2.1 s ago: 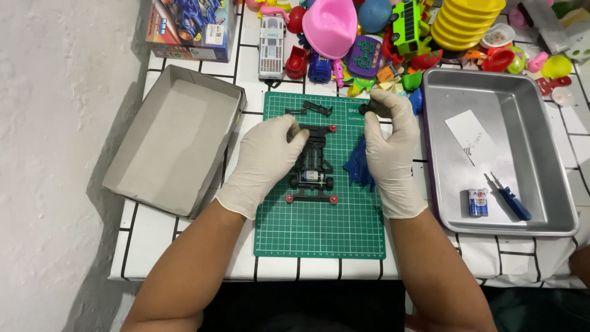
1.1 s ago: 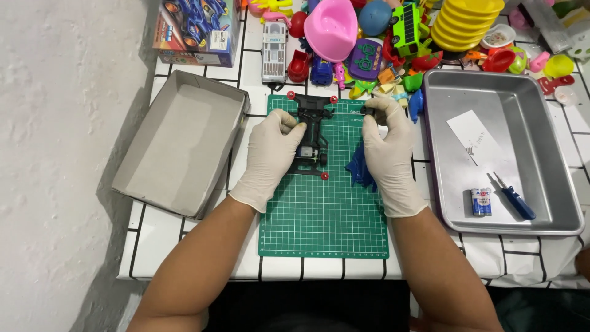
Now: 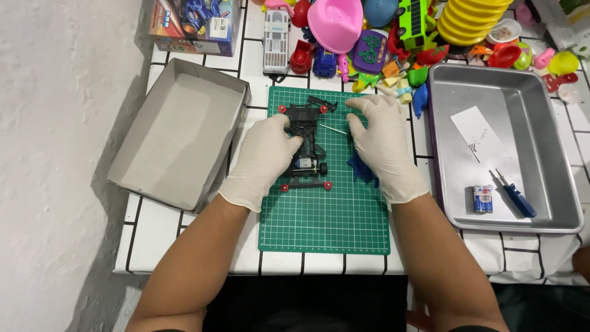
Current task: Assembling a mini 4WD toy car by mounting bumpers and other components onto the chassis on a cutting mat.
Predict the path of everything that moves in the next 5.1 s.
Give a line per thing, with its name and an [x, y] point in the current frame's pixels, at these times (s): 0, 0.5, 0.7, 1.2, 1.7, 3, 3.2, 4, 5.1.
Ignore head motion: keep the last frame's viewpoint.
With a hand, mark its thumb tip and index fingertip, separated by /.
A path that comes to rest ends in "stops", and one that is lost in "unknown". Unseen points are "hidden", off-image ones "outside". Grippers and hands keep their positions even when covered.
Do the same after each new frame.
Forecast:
black toy car chassis with red rollers: [305, 148] [304, 153] [305, 154] [305, 160] stops
metal axle with black wheel: [343, 133] [329, 151] stops
black plastic gear cover: [320, 101] [315, 99] [334, 92] [352, 105] [347, 107] [298, 126] [292, 126] stops
left hand: [297, 143]/[293, 132] [296, 144]/[290, 137] [296, 144]/[288, 135] [296, 151]/[285, 141] [304, 133]/[293, 130] [293, 124]/[299, 125] [286, 128]/[292, 120] [295, 136]/[295, 128] [295, 136]/[295, 136]
right hand: [351, 116]/[346, 106] [326, 100]/[326, 98] [346, 96]/[343, 87] [360, 107]/[360, 101] [366, 106]/[350, 109] [320, 134]/[316, 123] [320, 138]/[315, 128] [317, 140]/[312, 132] [315, 138]/[310, 135]

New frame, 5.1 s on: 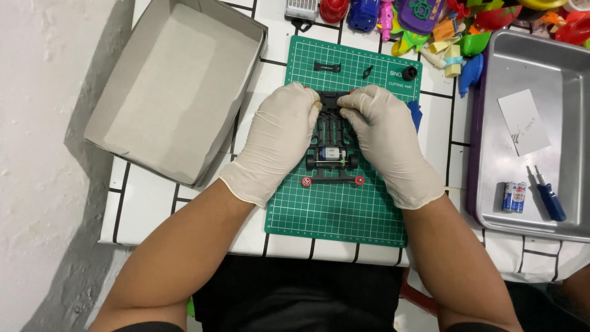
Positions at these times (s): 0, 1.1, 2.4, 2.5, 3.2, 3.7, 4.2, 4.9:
black toy car chassis with red rollers: [331, 138] [337, 117] [356, 110] [357, 110] [355, 112] stops
black plastic gear cover: [330, 102] [344, 84] hidden hidden hidden hidden hidden hidden
left hand: [319, 104]/[318, 104] [332, 84]/[325, 81] [350, 98]/[354, 80] [349, 97]/[354, 79] [346, 96]/[345, 79] [342, 88]/[351, 74] [355, 103]/[350, 86] [351, 100]/[351, 82]
right hand: [343, 111]/[339, 105] [358, 94]/[359, 82] [373, 102]/[383, 86] [371, 103]/[381, 86] [374, 104]/[381, 90] [381, 93]/[377, 84] [376, 105]/[383, 97] [370, 110]/[380, 98]

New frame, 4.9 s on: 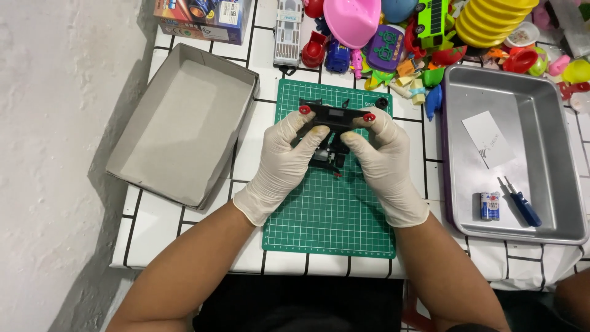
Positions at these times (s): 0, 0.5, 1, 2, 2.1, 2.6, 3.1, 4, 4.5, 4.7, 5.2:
black toy car chassis with red rollers: [331, 138] [331, 138] [315, 133] [312, 138] [312, 138] [308, 136] [317, 139] [322, 137] [326, 139] [331, 142] [432, 102]
metal axle with black wheel: [338, 148] [338, 148] [338, 148] [377, 113] [376, 113] [365, 124] [358, 114] [347, 113] [349, 113] [351, 115] [479, 88]
black plastic gear cover: hidden hidden [316, 105] [316, 105] [317, 105] [313, 102] [322, 111] [330, 112] [329, 111] [332, 114] hidden
left hand: [326, 126]/[325, 112] [330, 126]/[327, 111] [310, 108]/[309, 101] [309, 109]/[306, 100] [307, 108]/[306, 100] [301, 103]/[304, 99] [319, 113]/[312, 101] [325, 119]/[320, 102] [329, 120]/[323, 103] [332, 126]/[327, 105] [327, 122]/[329, 107]
right hand: [344, 134]/[351, 124] [343, 133]/[350, 122] [351, 130]/[342, 118] [389, 114]/[383, 101] [385, 115]/[379, 101] [366, 130]/[368, 117] [360, 117]/[358, 99] [346, 121]/[351, 105] [338, 125]/[351, 110] [338, 124]/[352, 113] [454, 87]/[471, 84]

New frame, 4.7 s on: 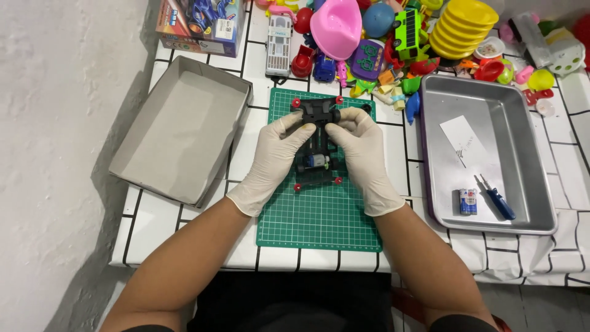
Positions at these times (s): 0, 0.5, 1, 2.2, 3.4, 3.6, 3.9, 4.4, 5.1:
black toy car chassis with red rollers: [318, 141] [407, 104] [413, 102] [330, 134] stops
metal axle with black wheel: [336, 116] [441, 87] [447, 88] [353, 110] [351, 111] stops
single black wheel: [366, 108] [366, 108] hidden [306, 113] stops
black plastic gear cover: [318, 116] hidden hidden [332, 112] [330, 113] stops
left hand: [318, 125]/[313, 108] [314, 123]/[315, 109] [364, 115]/[364, 103] [317, 120]/[309, 102] [317, 121]/[309, 108] stops
right hand: [324, 125]/[337, 115] [424, 90]/[439, 87] [431, 88]/[446, 89] [341, 116]/[356, 110] [340, 117]/[352, 113] stops

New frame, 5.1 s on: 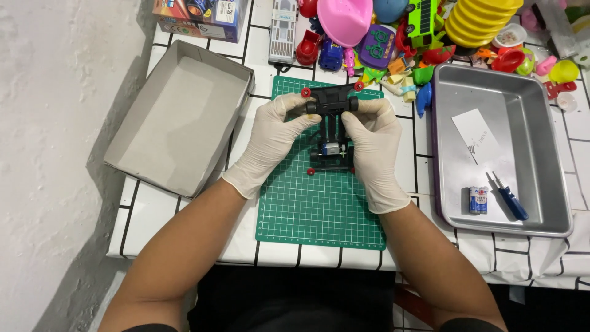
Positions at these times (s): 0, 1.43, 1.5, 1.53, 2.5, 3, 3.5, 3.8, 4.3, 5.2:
black toy car chassis with red rollers: [332, 127] [319, 118] [319, 118] [319, 119] [308, 108] [277, 86] [279, 90] [276, 85] [281, 87] [309, 101]
metal axle with black wheel: [353, 104] [343, 93] [343, 94] [344, 95] [326, 80] [293, 55] [290, 57] [286, 51] [293, 56] [327, 75]
single black wheel: [311, 108] [299, 92] [300, 93] [301, 94] [287, 81] [251, 67] [249, 69] [246, 64] [253, 66] [288, 74]
black plastic gear cover: [332, 106] [320, 94] [321, 95] [322, 96] [306, 79] hidden hidden hidden hidden [308, 72]
left hand: [320, 115]/[315, 101] [323, 113]/[321, 108] [323, 113]/[320, 108] [323, 114]/[320, 108] [312, 102]/[308, 96] [264, 70]/[273, 77] [265, 77]/[272, 78] [260, 78]/[267, 76] [269, 78]/[275, 77] [302, 108]/[310, 85]
right hand: [341, 112]/[355, 106] [332, 112]/[346, 110] [333, 112]/[352, 105] [332, 113]/[355, 99] [392, 108]/[396, 75] [356, 174]/[380, 133] [354, 166]/[379, 128] [332, 122]/[320, 104] [319, 105]/[316, 100] [325, 108]/[329, 91]

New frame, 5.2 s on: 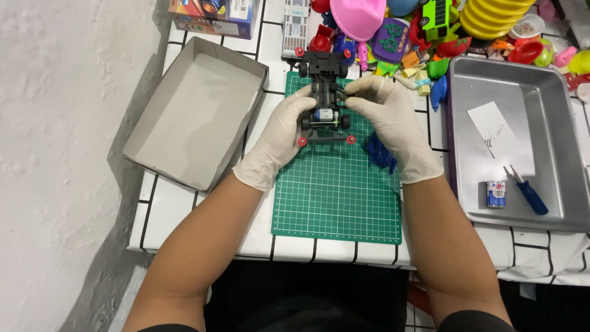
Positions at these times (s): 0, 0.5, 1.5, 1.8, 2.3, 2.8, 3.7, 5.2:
black toy car chassis with red rollers: [324, 96] [328, 99] [325, 100] [327, 98] [329, 99] [326, 99] [323, 106] [324, 108]
black plastic gear cover: [324, 67] [329, 70] [326, 71] [329, 70] [331, 72] [327, 73] [327, 79] [325, 80]
narrow black battery clip: [342, 93] [347, 92] [344, 92] [330, 93] [329, 95] [325, 95] [322, 95] hidden
left hand: [318, 103]/[326, 80] [324, 108]/[334, 82] [320, 91]/[328, 82] [319, 87]/[329, 79] [322, 90]/[332, 79] [314, 87]/[327, 87] [313, 95]/[325, 97] [323, 96]/[333, 92]
right hand: [341, 103]/[345, 86] [338, 99]/[344, 83] [335, 102]/[342, 81] [332, 99]/[340, 86] [335, 100]/[339, 89] [335, 101]/[343, 91] [333, 103]/[331, 94] [363, 164]/[400, 129]

